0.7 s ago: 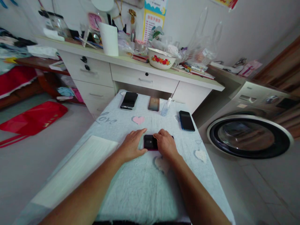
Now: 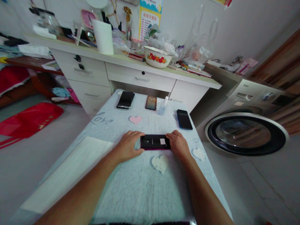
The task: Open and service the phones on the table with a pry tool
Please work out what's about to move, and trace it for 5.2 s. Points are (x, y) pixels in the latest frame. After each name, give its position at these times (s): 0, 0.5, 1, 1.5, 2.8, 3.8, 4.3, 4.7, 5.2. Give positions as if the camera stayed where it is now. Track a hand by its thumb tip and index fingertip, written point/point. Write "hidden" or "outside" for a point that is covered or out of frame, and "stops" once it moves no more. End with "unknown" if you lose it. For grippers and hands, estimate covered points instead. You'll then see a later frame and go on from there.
black phone with magenta edge: (156, 142) (157, 142) (157, 142) (157, 142) (158, 138) (157, 133) stops
small orange pry pick: hidden (169, 140) (171, 146) (172, 143) (174, 134) (172, 129) (172, 129) hidden hidden
left hand: (142, 149)/(146, 136) (143, 150)/(146, 136) (143, 149)/(145, 136) (143, 150)/(146, 135) (146, 140)/(143, 139) (142, 132)/(142, 135) (141, 132)/(142, 135) (141, 132)/(142, 132) (141, 130)/(143, 128)
right hand: (169, 137)/(165, 137) (173, 142)/(167, 141) (176, 147)/(170, 148) (174, 143)/(170, 144) (176, 135)/(174, 134) (174, 132)/(171, 129) (174, 131)/(171, 129) unknown

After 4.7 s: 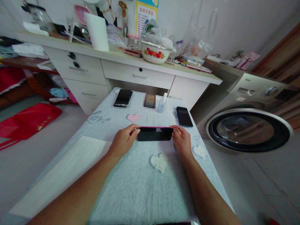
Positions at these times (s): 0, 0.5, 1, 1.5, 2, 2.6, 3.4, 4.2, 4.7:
small orange pry pick: hidden hidden hidden hidden (169, 129) (166, 130) (161, 133) (161, 134) (160, 132)

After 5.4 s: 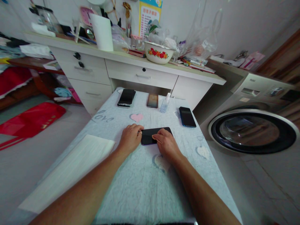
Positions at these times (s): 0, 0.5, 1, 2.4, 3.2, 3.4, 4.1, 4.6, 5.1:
small orange pry pick: (154, 137) (160, 133) (162, 133) (164, 132) (156, 134) (158, 133) (162, 131) stops
left hand: (140, 132)/(144, 130) (145, 135)/(144, 131) (147, 146)/(145, 129) (148, 148)/(146, 133) (148, 147)/(146, 133) (148, 147)/(146, 133) (148, 143)/(146, 133) (143, 134)/(145, 132) (141, 135)/(145, 132)
right hand: (157, 138)/(151, 139) (164, 134)/(159, 133) (164, 134)/(160, 133) (166, 132)/(162, 132) (159, 135)/(154, 134) (161, 134)/(157, 133) (164, 131)/(161, 131) stops

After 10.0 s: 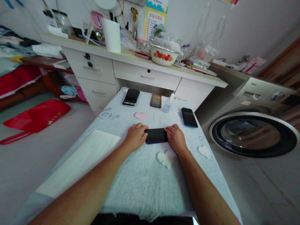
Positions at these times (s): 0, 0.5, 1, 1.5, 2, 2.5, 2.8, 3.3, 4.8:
small orange pry pick: (166, 130) (165, 130) (165, 130) (165, 130) (167, 130) (166, 130) (162, 131) (160, 131) (155, 134)
right hand: (168, 130)/(164, 130) (167, 130)/(164, 130) (166, 131)/(164, 130) (166, 131)/(163, 130) (169, 130)/(166, 130) (168, 130)/(165, 130) (164, 132)/(161, 132) (162, 132)/(159, 132) (158, 134)/(154, 135)

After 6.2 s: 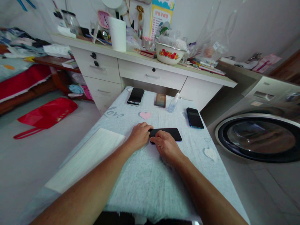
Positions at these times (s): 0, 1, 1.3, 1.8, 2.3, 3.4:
small orange pry pick: (151, 140) (158, 136) (152, 142) (156, 138) (153, 139) (155, 139)
right hand: (155, 141)/(150, 143) (160, 136)/(156, 137) (156, 143)/(151, 145) (160, 139)/(154, 139) (156, 140)/(152, 142) (158, 140)/(155, 142)

